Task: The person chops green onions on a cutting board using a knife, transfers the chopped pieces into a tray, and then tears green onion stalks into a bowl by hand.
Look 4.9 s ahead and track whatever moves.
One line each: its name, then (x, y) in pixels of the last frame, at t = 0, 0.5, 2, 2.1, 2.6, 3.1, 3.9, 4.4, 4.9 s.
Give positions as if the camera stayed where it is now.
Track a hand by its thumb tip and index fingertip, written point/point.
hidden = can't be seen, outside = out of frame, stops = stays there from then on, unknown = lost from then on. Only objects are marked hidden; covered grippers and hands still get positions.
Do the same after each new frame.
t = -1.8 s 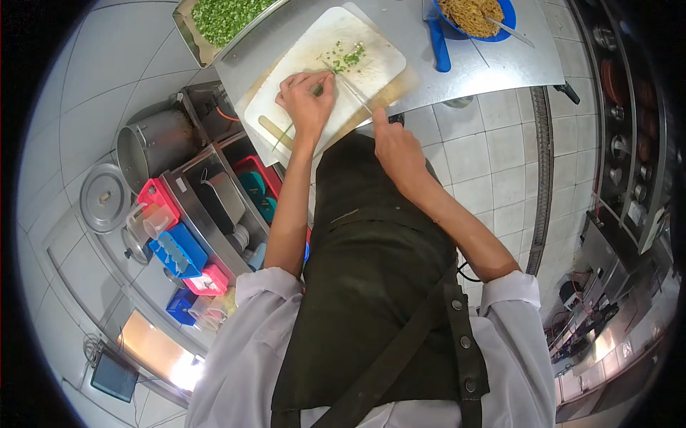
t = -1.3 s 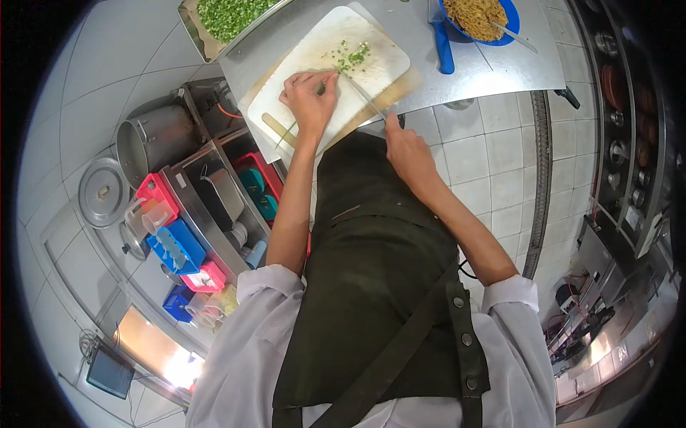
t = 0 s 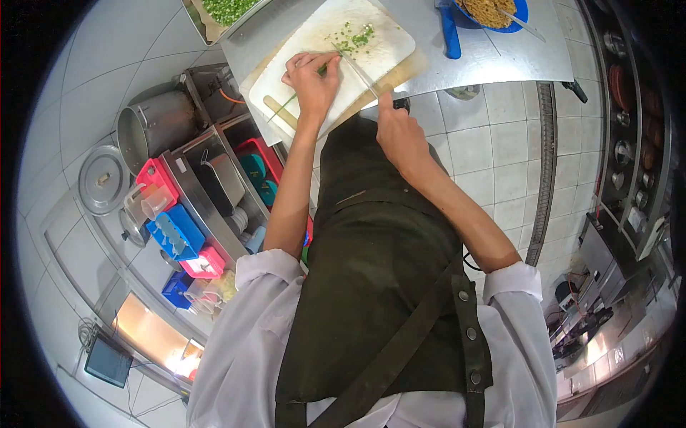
right hand: (388, 114)/(390, 108) (401, 121)/(403, 113) (398, 124)/(400, 112) (397, 122)/(399, 109) (389, 112)/(392, 109) (395, 114)/(398, 109) (394, 118)/(397, 108) (387, 113)/(389, 96) (390, 112)/(390, 98)

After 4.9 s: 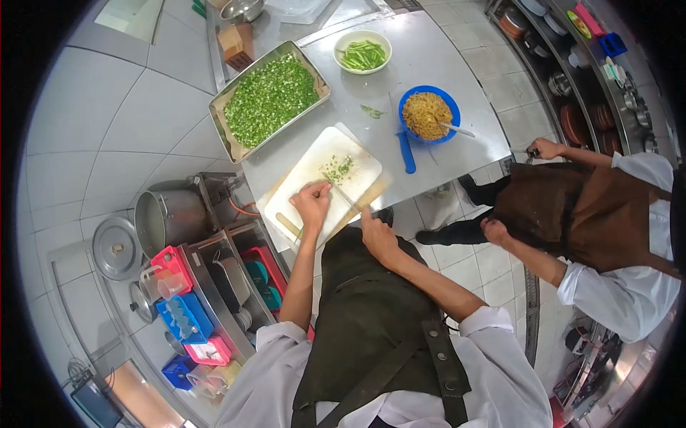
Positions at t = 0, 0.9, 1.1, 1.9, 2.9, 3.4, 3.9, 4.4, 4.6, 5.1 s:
green-handled knife: (357, 208) (356, 206) (357, 206) (369, 202) (366, 210) (358, 203) (359, 199) (386, 205) (387, 210) (411, 208)
bunch of long green onion stalks: (310, 212) (311, 210) (311, 211) (312, 202) (317, 204) (302, 211) (304, 217) (408, 7) (453, 15) (503, 32)
left hand: (328, 183)/(326, 181) (329, 185)/(326, 183) (329, 184)/(328, 182) (318, 184)/(323, 181) (326, 151)/(322, 143) (321, 196)/(320, 192) (318, 197)/(318, 193) (402, 9)/(402, 8) outside (513, 11)/(509, 12)
right hand: (369, 223)/(369, 212) (367, 224)/(367, 215) (367, 224)/(368, 212) (376, 211)/(383, 210) (373, 217)/(379, 214) (367, 213)/(370, 206) (374, 216)/(370, 202) (381, 215)/(388, 208) (385, 216)/(392, 212) (413, 213)/(418, 213)

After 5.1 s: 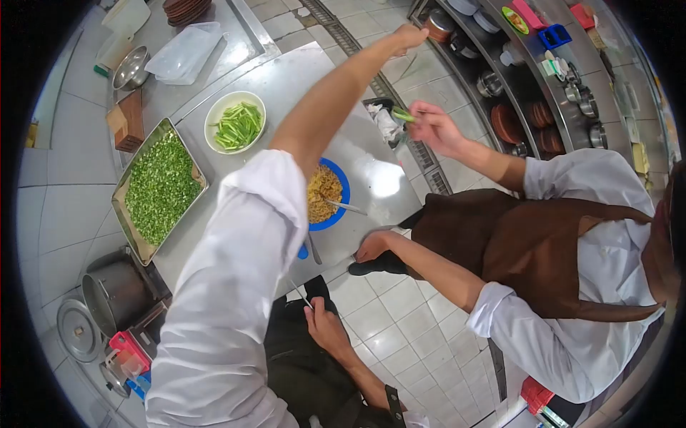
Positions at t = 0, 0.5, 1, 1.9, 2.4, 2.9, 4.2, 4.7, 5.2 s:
green-handled knife: (305, 301) (290, 280) (310, 293) (293, 268) (291, 272) (283, 273) (226, 275) (219, 272) (219, 272)
white cutting board: (235, 267) (235, 267) (235, 267) (219, 282) (136, 261) (110, 270) (207, 281) stops
small pile of chopped green onion: (233, 262) (233, 262) (233, 262) (225, 274) (138, 241) hidden hidden hidden hidden
left hand: (426, 25)/(422, 27) (227, 246)/(219, 221) (220, 294)/(207, 275) (181, 330)/(181, 324) (103, 308)/(108, 302) (91, 305)/(91, 296) (173, 306)/(174, 296) (172, 308)/(162, 301) (182, 327)/(169, 325)
right hand: (307, 307)/(314, 303) (301, 298)/(305, 293) (311, 310)/(315, 304) (288, 290)/(298, 281) (284, 294)/(295, 285) (272, 293)/(281, 284) (229, 295)/(225, 276) (220, 259)/(221, 236) (239, 132)/(258, 127)

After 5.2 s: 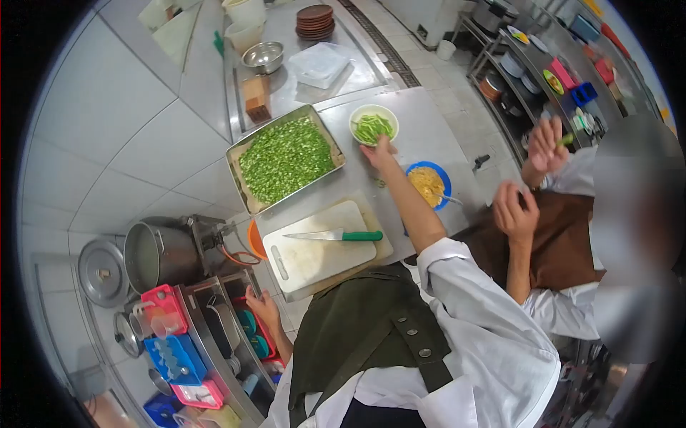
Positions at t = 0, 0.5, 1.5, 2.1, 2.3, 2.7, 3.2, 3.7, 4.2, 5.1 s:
white bowl of green stalk pieces: (373, 126) (373, 140) (363, 179) (370, 202) hidden hidden hidden hidden hidden hidden
left hand: (263, 287)/(248, 282) (265, 263)/(248, 255) (304, 334)/(299, 333) (334, 251)/(329, 243) (375, 359)/(374, 357) (389, 419)/(390, 418) (415, 388)/(416, 385) (412, 407)/(411, 401) (453, 415)/(452, 409) outside
right hand: (374, 134)/(383, 136) (378, 159)/(390, 146) (357, 188)/(370, 190) (324, 258)/(322, 256) (301, 339)/(299, 332) (292, 416)/(285, 406) outside outside unknown

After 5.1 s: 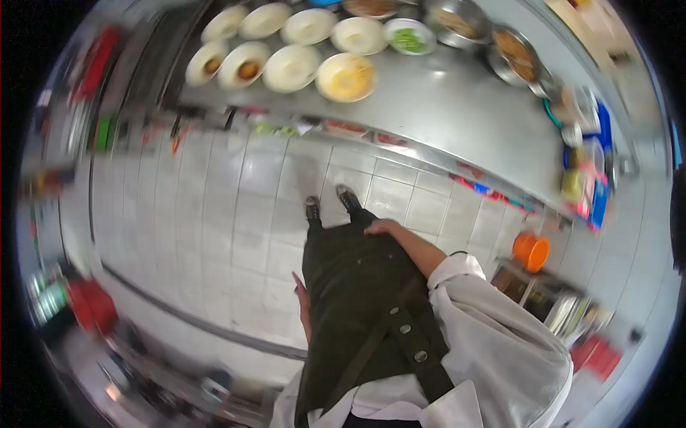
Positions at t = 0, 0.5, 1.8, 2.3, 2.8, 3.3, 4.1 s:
empty white bowl: hidden hidden (463, 133) hidden hidden hidden (469, 184)
left hand: (308, 278)/(294, 269) (335, 200)/(344, 185) (418, 206)/(423, 203) (448, 133)/(449, 129) (407, 147)/(408, 142) (405, 149)/(405, 143) (444, 188)/(455, 184)
right hand: (362, 233)/(368, 233) (368, 256)/(377, 261) (409, 240)/(415, 239) (396, 244)/(400, 244) (411, 217)/(409, 216) (448, 156)/(447, 153) (452, 191)/(458, 186)

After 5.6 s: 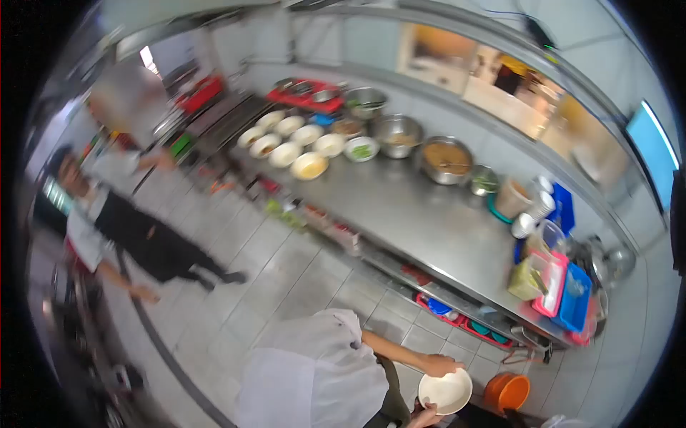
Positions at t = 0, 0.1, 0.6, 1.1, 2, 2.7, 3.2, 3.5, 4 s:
empty white bowl: (445, 389) (451, 386) (438, 416) outside outside outside outside hidden outside
left hand: (447, 370)/(465, 362) (446, 370)/(459, 359) (447, 400)/(448, 395) (496, 416)/(500, 413) outside outside outside outside outside
right hand: (429, 399)/(448, 395) (438, 401)/(456, 395) outside/(453, 417) outside outside outside outside outside unknown

